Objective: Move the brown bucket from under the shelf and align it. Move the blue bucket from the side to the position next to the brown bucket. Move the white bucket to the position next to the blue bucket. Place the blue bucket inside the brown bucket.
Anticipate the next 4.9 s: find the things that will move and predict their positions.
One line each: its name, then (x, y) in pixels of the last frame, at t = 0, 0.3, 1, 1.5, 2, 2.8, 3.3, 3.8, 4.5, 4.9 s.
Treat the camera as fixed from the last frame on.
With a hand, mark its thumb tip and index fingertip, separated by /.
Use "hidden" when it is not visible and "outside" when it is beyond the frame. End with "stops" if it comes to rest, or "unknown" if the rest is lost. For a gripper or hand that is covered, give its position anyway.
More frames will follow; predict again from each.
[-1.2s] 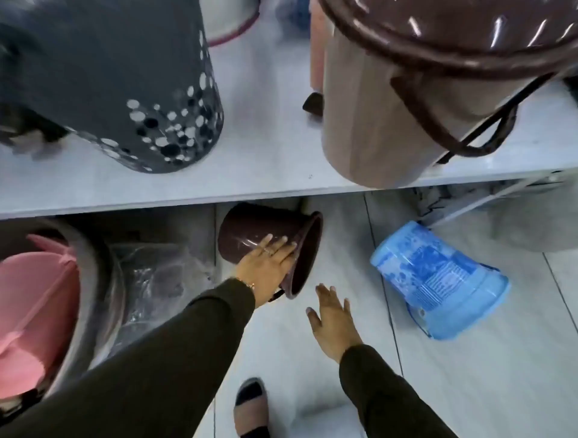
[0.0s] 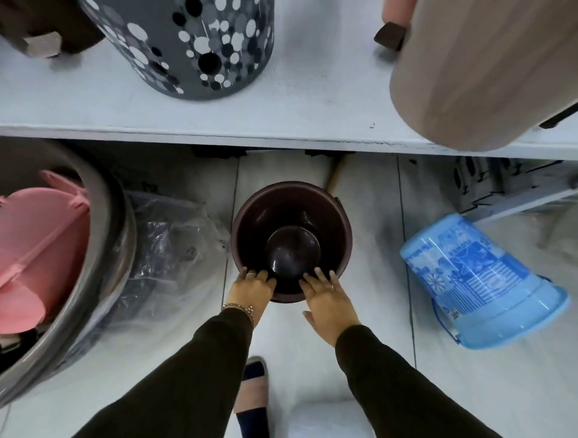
blue patterned bucket: (483, 282) (483, 282) (498, 306) (509, 259) (505, 268) (505, 268) (505, 268) (514, 260) (517, 289) (366, 279)
small white bucket: (330, 422) (330, 422) (330, 422) (330, 422) (330, 422) (380, 436) (389, 425) (380, 420) stops
left hand: (253, 296)/(269, 276) (330, 316)/(356, 281) (482, 335)/(468, 293) (491, 300)/(463, 271) (452, 394)/(443, 356) outside outside (497, 304)/(451, 311) (475, 350)/(448, 331) (314, 415)/(288, 384)
right hand: (308, 308)/(306, 281) (455, 350)/(448, 301) outside/(575, 298) (570, 298)/outside (531, 396)/(534, 356) outside outside/(436, 424) (564, 307)/(560, 310) outside (468, 354)/(480, 300)

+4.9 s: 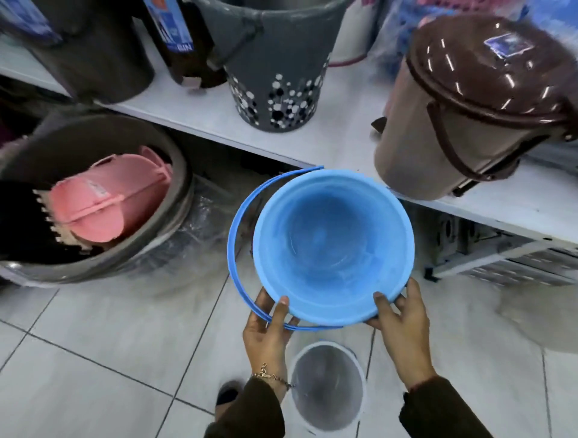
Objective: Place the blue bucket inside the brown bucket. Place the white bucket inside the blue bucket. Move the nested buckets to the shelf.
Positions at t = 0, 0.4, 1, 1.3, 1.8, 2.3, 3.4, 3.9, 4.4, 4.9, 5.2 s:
dark brown bucket: (293, 242) (293, 242) (293, 242) (293, 242) (293, 242) (293, 242) (282, 324) (259, 360) hidden outside outside
blue patterned bucket: (332, 247) (292, 240) (287, 260) (287, 260) (287, 260) (287, 260) (283, 276) (266, 250) hidden outside outside
small white bucket: (327, 387) (327, 387) (327, 387) (326, 387) (365, 369) (289, 242) (276, 264) (245, 230) hidden outside outside
left hand: (284, 298)/(274, 281) (256, 267)/(250, 259) (268, 331)/(251, 325) (306, 406)/(293, 400) (330, 395)/(317, 371) (261, 271)/(250, 258) (250, 280)/(226, 268) (180, 275)/(141, 233) unknown
right hand: (373, 293)/(386, 266) (315, 272)/(326, 264) (341, 345)/(356, 339) (350, 416)/(361, 404) (400, 398)/(412, 377) (326, 264)/(337, 253) (297, 291)/(322, 293) (306, 300)/(371, 284) unknown

